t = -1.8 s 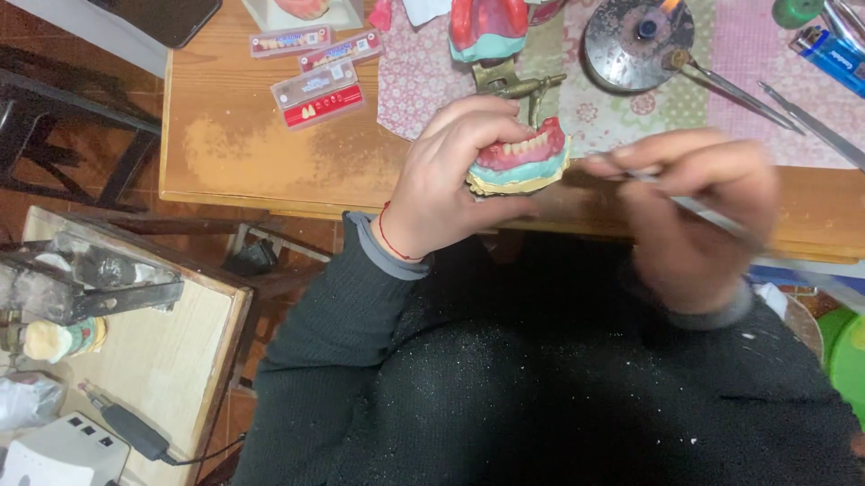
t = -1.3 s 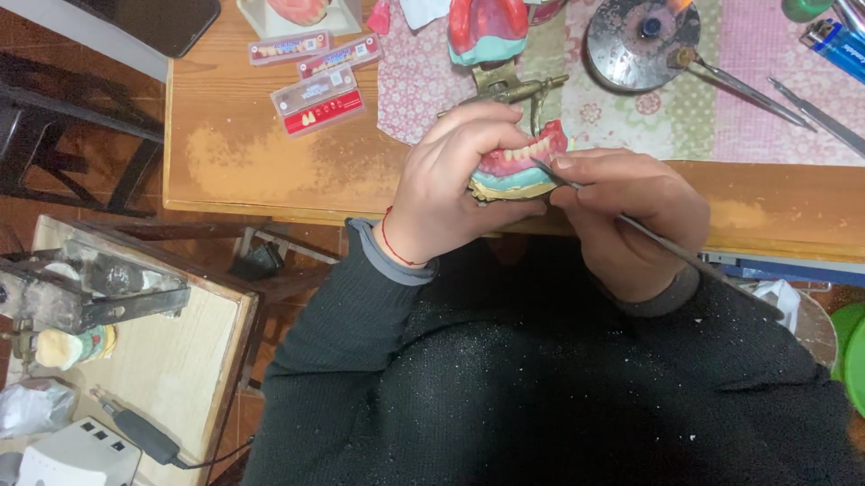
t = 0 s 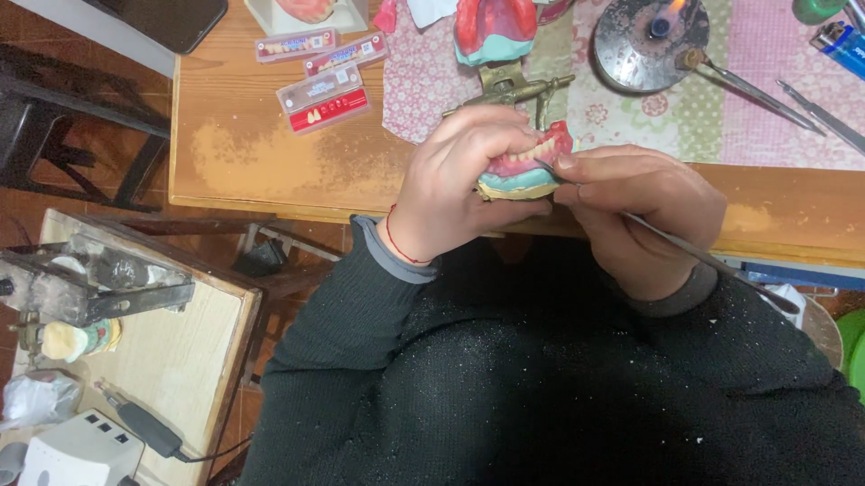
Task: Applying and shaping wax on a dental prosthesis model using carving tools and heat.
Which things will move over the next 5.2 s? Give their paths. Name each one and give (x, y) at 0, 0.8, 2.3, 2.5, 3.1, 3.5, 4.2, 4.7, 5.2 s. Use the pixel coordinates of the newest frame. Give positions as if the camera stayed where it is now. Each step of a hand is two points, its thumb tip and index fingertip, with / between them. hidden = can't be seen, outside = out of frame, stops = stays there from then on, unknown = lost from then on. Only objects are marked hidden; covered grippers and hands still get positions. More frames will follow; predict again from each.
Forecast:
flat metal wax spatula: (666, 238) (675, 222) (613, 174) (612, 173) (642, 181) (632, 181) (630, 183) (652, 192) (762, 195)
left hand: (544, 204)/(528, 138) (544, 207)/(524, 134) (544, 206)/(500, 138) (544, 207)/(501, 139) (550, 209)/(528, 135) (553, 206)/(528, 136) (554, 208)/(528, 140) (553, 215)/(522, 135) (548, 216)/(521, 144)
right hand: (556, 189)/(585, 194) (569, 186)/(605, 188) (549, 148)/(586, 113) (548, 150)/(586, 114) (562, 146)/(603, 105) (552, 146)/(592, 107) (552, 148)/(592, 119) (582, 148)/(622, 124) (736, 114)/(716, 91)

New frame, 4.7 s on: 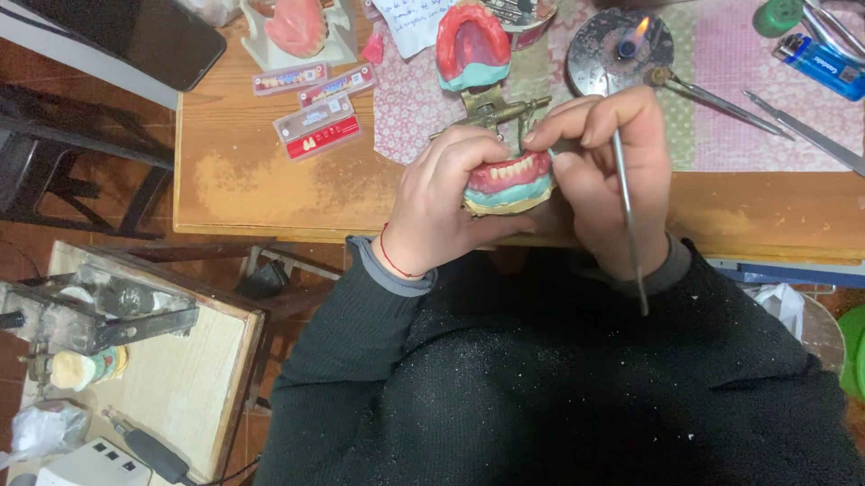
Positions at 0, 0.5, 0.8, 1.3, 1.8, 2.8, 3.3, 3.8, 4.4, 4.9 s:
dental articulator with wax denture models: (492, 113) (495, 113) (487, 112) (483, 112) (482, 114) (480, 113) (481, 111) (477, 111) stops
flat metal wax spatula: (626, 197) (724, 196) (578, 273) (566, 263) (573, 264) (559, 226) (553, 224) (556, 221) stops
left hand: (536, 222)/(501, 148) (531, 223)/(500, 155) (526, 215)/(493, 151) (525, 216)/(497, 154) (521, 213)/(498, 155) (486, 174)/(480, 163) (486, 176)/(478, 171) (495, 168)/(478, 171) (489, 169)/(481, 162) (486, 169)/(475, 163)
right hand: (559, 158)/(593, 135) (695, 123)/(675, 102) (530, 236)/(543, 228) (509, 236)/(538, 230) (520, 218)/(546, 219) (512, 193)/(539, 167) stops

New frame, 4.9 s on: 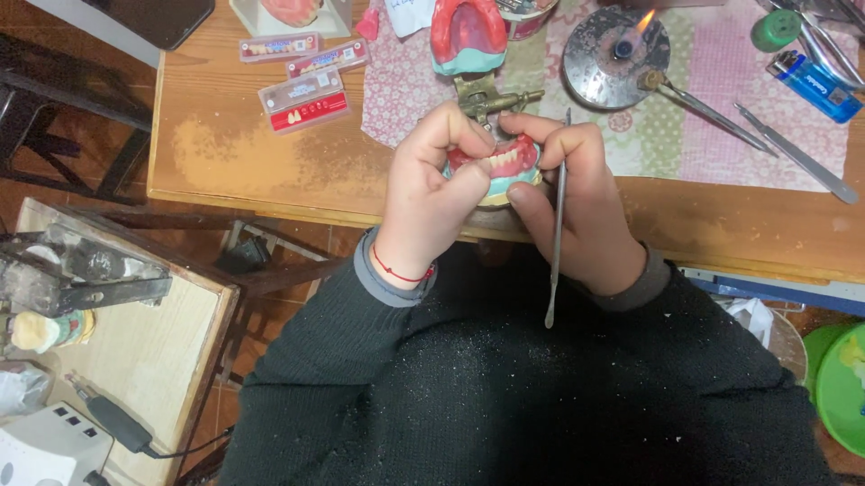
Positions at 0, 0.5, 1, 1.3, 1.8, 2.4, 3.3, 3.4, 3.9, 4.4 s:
flat metal wax spatula: (560, 220) (562, 219) (587, 240) (583, 237) (575, 235) (573, 221) stops
left hand: (492, 165)/(481, 158) (487, 176)/(483, 155) (511, 217)/(488, 147) (512, 219)/(475, 157) (474, 168)/(475, 155) (474, 168)/(470, 155) (478, 176)/(476, 159) (478, 174)/(475, 160) (475, 179)/(473, 157) (447, 26)/outside
right hand: (513, 188)/(547, 160) (513, 190)/(548, 160) (525, 189)/(578, 180) (517, 203)/(579, 185) (508, 203)/(566, 163) (507, 198)/(555, 163) (508, 200)/(556, 164) (507, 199)/(557, 163) (507, 198)/(554, 166) (502, 207)/(561, 161)

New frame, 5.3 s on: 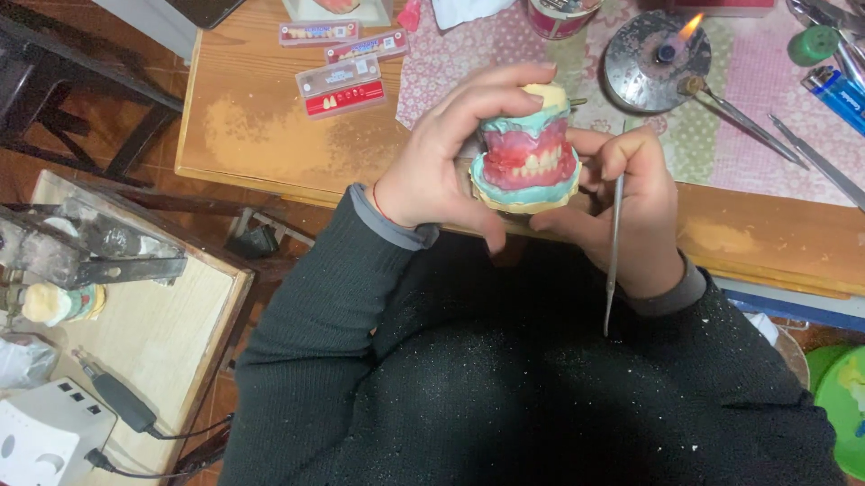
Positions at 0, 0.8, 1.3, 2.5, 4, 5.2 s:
dental articulator with wax denture models: (526, 149) (532, 152) (532, 144) (625, 184) (627, 193) (625, 192)
flat metal wax spatula: (616, 229) (626, 245) (745, 187) outside stops
pointed metal wax carver: (750, 127) (750, 127) (750, 127) (834, 168) (800, 148) (794, 143)
left hand: (513, 246)/(526, 109) (513, 201)/(544, 89) (489, 99)/(517, 46) (649, 155)/(652, 78) (638, 181)/(656, 101) (638, 172)/(652, 102)
right hand: (534, 219)/(606, 169) (545, 216)/(611, 169) (720, 184)/(696, 173) (823, 156)/(823, 139) (816, 127)/(790, 114) (812, 134)/(791, 118)

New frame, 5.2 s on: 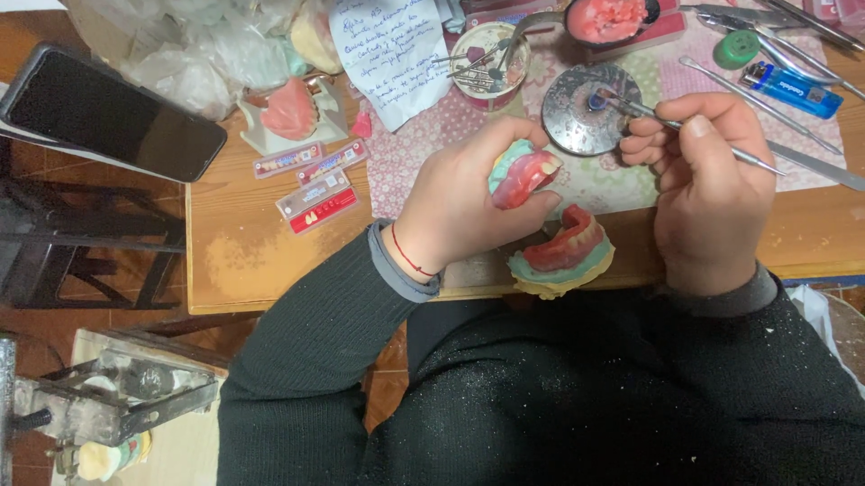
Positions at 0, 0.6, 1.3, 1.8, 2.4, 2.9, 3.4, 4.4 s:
dental articulator with wax denture models: (546, 219) (538, 215) (537, 213) (536, 212) (530, 205) (534, 201) (528, 201) (509, 186)
pointed metal wax carver: (692, 134) (641, 232) (636, 227) (625, 235) (584, 254) (603, 135) (515, 173) outside
left hand: (552, 199)/(540, 141) (544, 188)/(533, 133) (539, 186)/(531, 133) (537, 187)/(527, 136) (524, 183)/(520, 137) (519, 196)/(516, 132) (511, 199)/(517, 124) (489, 181)/(509, 122)
right hand: (698, 125)/(675, 116) (601, 211)/(643, 217) (590, 208)/(631, 212) (573, 207)/(611, 219) (564, 254)/(568, 242) (545, 178)/(549, 147) (518, 188)/(484, 175) outside

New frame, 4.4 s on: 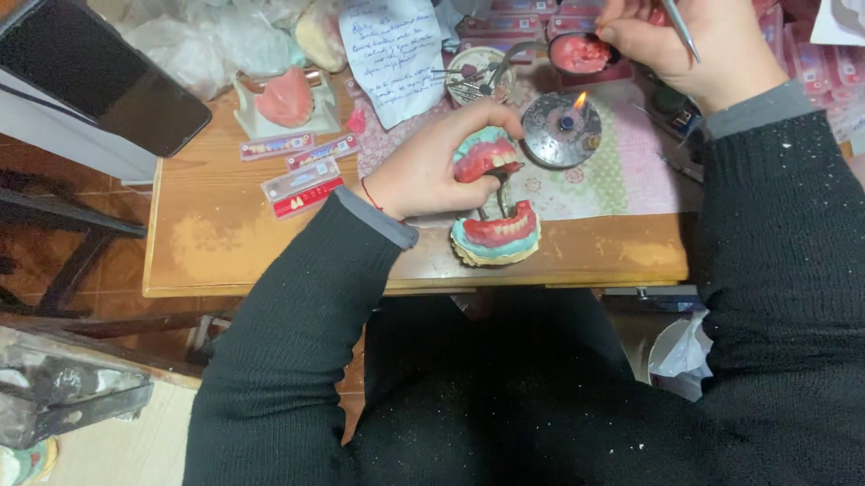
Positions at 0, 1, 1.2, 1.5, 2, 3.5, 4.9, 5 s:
dental articulator with wax denture models: (493, 197) (486, 200) (486, 199) (486, 199) (487, 199) (474, 191) stops
pointed metal wax carver: (676, 19) (689, 36) (680, 39) (668, 44) (673, 47) (621, 177) stops
left hand: (488, 183)/(514, 133) (479, 192)/(509, 142) (480, 193)/(510, 142) (482, 194)/(511, 140) (482, 196)/(509, 141) (212, 167)/(213, 151) (265, 280)/(256, 280) (269, 357)/(265, 356)
right hand: (609, 35)/(611, 33) (642, 18)/(619, 29) unknown

